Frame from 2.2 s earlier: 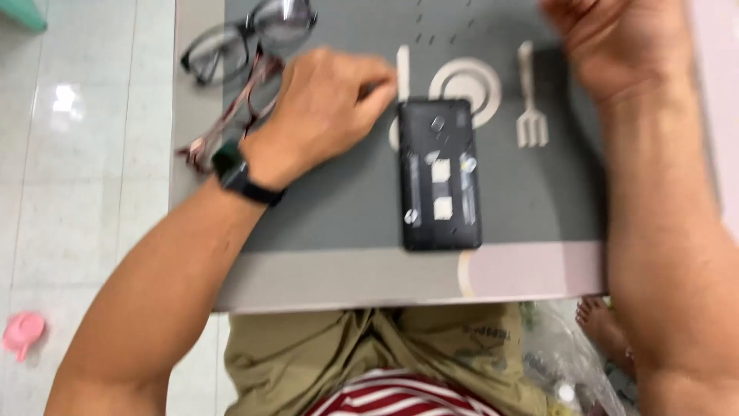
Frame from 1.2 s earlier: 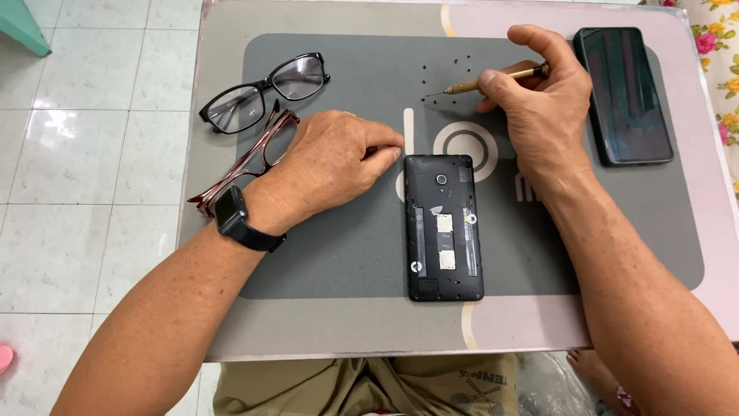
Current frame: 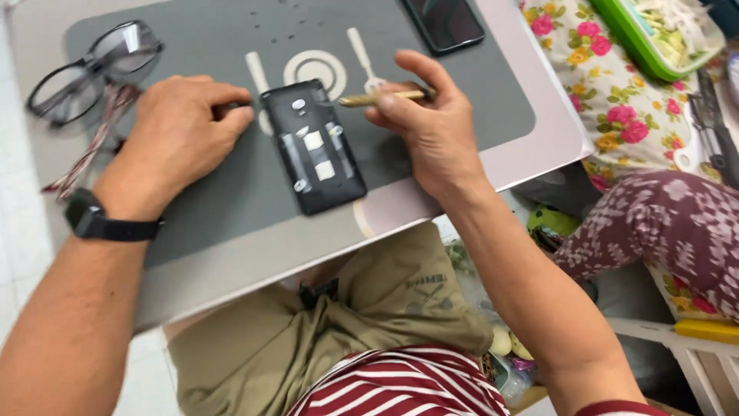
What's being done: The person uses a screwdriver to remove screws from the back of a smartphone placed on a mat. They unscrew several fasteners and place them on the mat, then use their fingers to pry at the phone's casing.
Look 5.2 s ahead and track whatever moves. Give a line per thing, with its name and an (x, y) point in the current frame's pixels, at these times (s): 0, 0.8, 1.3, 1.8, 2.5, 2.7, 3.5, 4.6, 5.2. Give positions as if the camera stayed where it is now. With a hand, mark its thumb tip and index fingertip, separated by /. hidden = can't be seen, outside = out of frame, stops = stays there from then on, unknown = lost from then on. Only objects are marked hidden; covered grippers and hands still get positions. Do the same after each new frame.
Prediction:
gold precision screwdriver: (379, 99) (374, 174) (364, 185) (365, 184) (363, 185) (365, 185) (368, 186) stops
tiny black screw: hidden (312, 199) (304, 213) (304, 213) (303, 213) (303, 212) hidden hidden hidden
left hand: (242, 111)/(250, 102) (283, 233)/(267, 207) stops
right hand: (382, 100)/(398, 58) (371, 170)/(381, 132) (358, 183)/(366, 146) (361, 182)/(366, 147) (360, 184)/(364, 149) (362, 182)/(367, 149) (367, 185)/(375, 147) (369, 193)/(373, 155) (370, 193)/(371, 158)

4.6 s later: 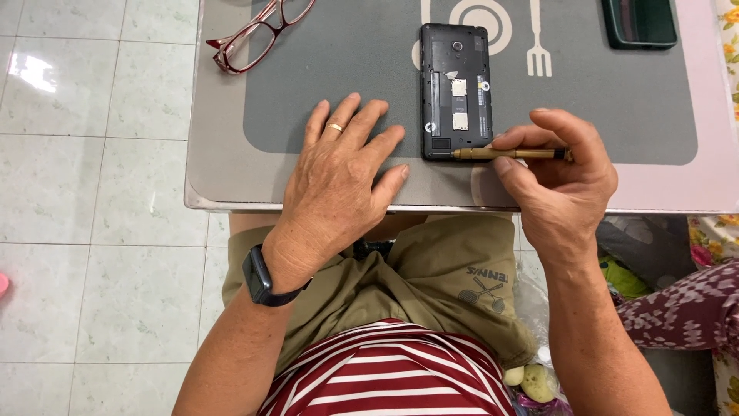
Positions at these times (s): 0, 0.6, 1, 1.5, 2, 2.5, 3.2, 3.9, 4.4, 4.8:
gold precision screwdriver: (506, 154) (505, 155) (501, 153) (455, 121) (451, 127) (458, 119) (461, 119) (455, 127) (463, 122) (456, 122)
left hand: (401, 167)/(396, 135) (402, 167)/(396, 134) (401, 168)/(395, 136) (401, 169)/(397, 135) (397, 160)/(416, 131) (400, 166)/(422, 133) (398, 161)/(424, 134) (382, 162)/(425, 135) (379, 161)/(422, 135) (376, 163)/(422, 134)
right hand: (503, 158)/(537, 116) (502, 158)/(533, 119) (502, 151)/(530, 108) (443, 127)/(408, 87) (438, 134)/(395, 106) (429, 125)/(415, 93) (423, 120)/(417, 84) (433, 122)/(405, 98) (424, 114)/(425, 87) (421, 112)/(415, 80)

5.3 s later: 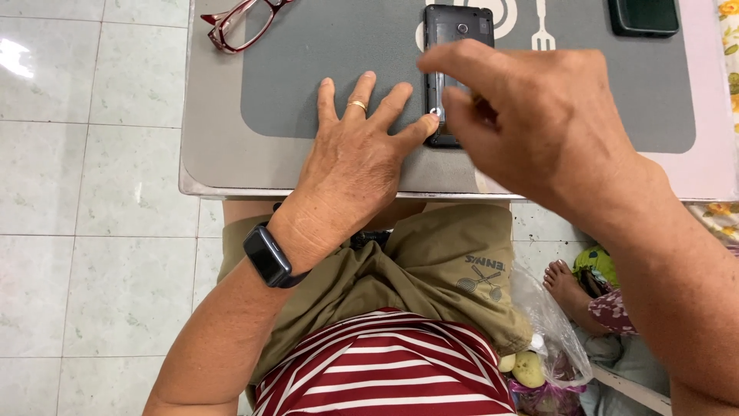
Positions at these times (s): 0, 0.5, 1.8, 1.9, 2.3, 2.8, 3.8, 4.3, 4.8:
gold precision screwdriver: (477, 102) (475, 107) (477, 100) (469, 103) (464, 112) (474, 99) (481, 94) hidden hidden
right hand: (449, 85)/(430, 60) (451, 105)/(405, 75) (454, 77)/(437, 75) (449, 91)/(425, 59) (465, 104)/(413, 73) (448, 101)/(416, 75) (447, 91)/(432, 65) (457, 107)/(408, 83) (452, 105)/(427, 86)

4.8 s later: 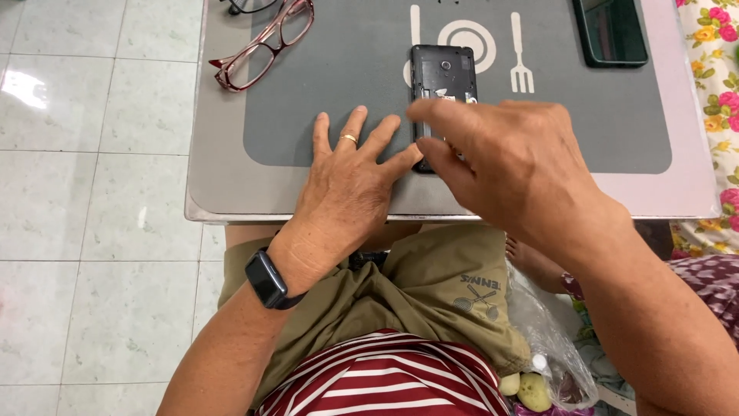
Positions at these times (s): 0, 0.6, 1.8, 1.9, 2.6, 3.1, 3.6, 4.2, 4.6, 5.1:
gold precision screwdriver: hidden (459, 130) (447, 136) (455, 131) (457, 134) (459, 137) (447, 131) (454, 135) (443, 137) (455, 142)
right hand: (433, 138)/(410, 122) (435, 119)/(416, 99) (439, 132)/(402, 101) (431, 131)/(406, 105) (445, 131)/(413, 95) (441, 125)/(412, 102) (430, 128)/(404, 98) (431, 135)/(407, 100) (429, 131)/(403, 107) (426, 120)/(416, 137)

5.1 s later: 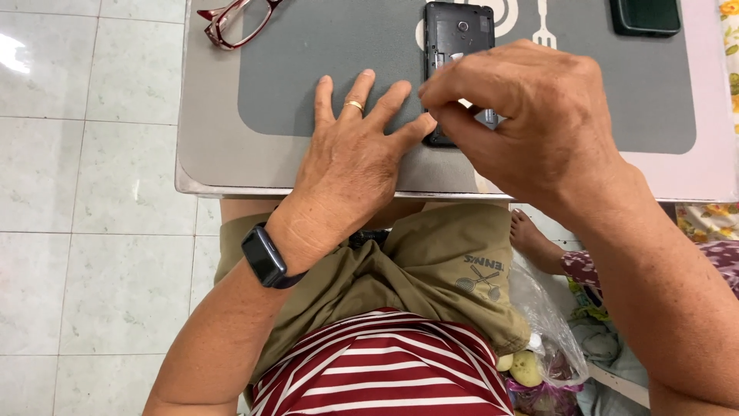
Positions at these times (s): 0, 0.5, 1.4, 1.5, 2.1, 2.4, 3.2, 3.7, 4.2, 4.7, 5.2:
right hand: (443, 84)/(431, 104) (454, 109)/(429, 89) (450, 104)/(423, 70) (454, 107)/(417, 79) (448, 97)/(430, 63) (443, 97)/(429, 59) (458, 110)/(408, 86) (435, 95)/(439, 67) (441, 93)/(429, 75) (434, 98)/(437, 67) (462, 94)/(426, 72)

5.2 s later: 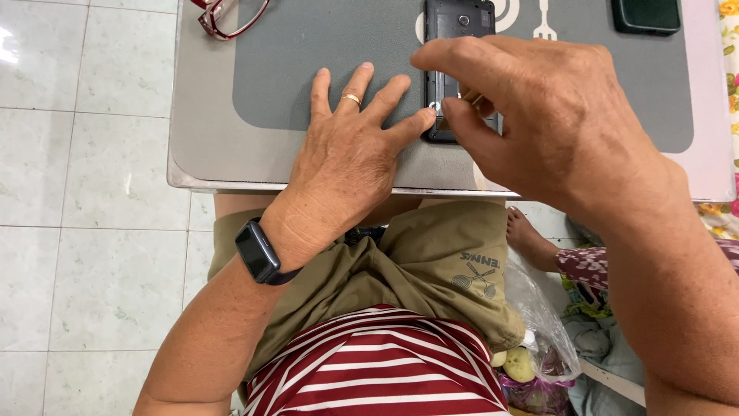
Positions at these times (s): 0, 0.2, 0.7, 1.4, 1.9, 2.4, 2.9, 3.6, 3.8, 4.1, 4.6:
gold precision screwdriver: (472, 97) (471, 97) (469, 100) (473, 100) (477, 99) (477, 100) (476, 101) outside outside outside outside
left hand: (387, 139)/(429, 113) (388, 139)/(428, 112) (384, 140)/(429, 114) (388, 136)/(427, 113) (387, 137)/(428, 112) (387, 137)/(428, 112) (384, 137)/(428, 112) (377, 141)/(428, 110) (366, 142)/(418, 109) (374, 66)/(401, 53) outside
right hand: (462, 88)/(426, 64) (458, 92)/(423, 66) (469, 95)/(423, 65) (468, 92)/(428, 65) (447, 95)/(434, 66) (444, 93)/(434, 73) (454, 92)/(431, 78) outside outside outside outside

